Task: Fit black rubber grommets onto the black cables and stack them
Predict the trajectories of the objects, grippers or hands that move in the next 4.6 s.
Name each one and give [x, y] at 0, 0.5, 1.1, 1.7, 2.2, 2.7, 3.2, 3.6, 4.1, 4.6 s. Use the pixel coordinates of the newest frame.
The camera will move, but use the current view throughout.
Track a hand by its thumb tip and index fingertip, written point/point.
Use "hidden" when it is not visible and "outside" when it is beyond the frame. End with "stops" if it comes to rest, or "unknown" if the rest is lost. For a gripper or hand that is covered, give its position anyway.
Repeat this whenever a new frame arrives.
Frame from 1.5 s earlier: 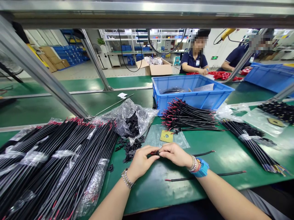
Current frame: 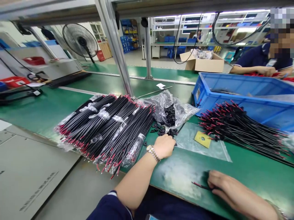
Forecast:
black cable with red tips: [230, 194] [241, 157] [235, 158] [234, 161] [227, 165] [219, 169] [227, 171] [230, 168] [229, 167] [231, 169]
black rubber grommet: hidden [182, 137] [184, 136] [189, 140] [191, 147] [198, 153] [197, 152] [196, 150] [197, 150] [196, 154]
left hand: [173, 147]/[173, 148] [183, 140]/[185, 137] [188, 139]/[187, 135] [192, 142]/[189, 137] [195, 150]/[194, 147] [198, 156]/[198, 150] [198, 154]/[198, 151] [197, 153]/[198, 152] [197, 153]/[199, 151] [197, 155]/[199, 156]
right hand: [214, 187]/[214, 193] [209, 139]/[204, 138] [205, 140]/[199, 137] [208, 147]/[202, 146] [201, 150]/[197, 154] [200, 154]/[198, 156] [200, 151]/[198, 156] [200, 150]/[200, 157] [200, 154]/[197, 156] [197, 155]/[198, 159]

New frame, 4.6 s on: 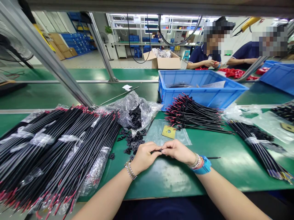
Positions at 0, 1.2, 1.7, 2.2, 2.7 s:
black cable with red tips: [186, 155] [207, 127] [207, 130] [211, 131] [212, 130]
left hand: [161, 152]/[163, 151] [147, 135]/[147, 134] [150, 139]/[150, 135] [149, 130]/[149, 131] [149, 127]/[150, 128]
right hand: [161, 152]/[163, 155] [190, 120]/[186, 119] [190, 122]/[186, 119] [186, 124]/[181, 121] [186, 123]/[182, 121]

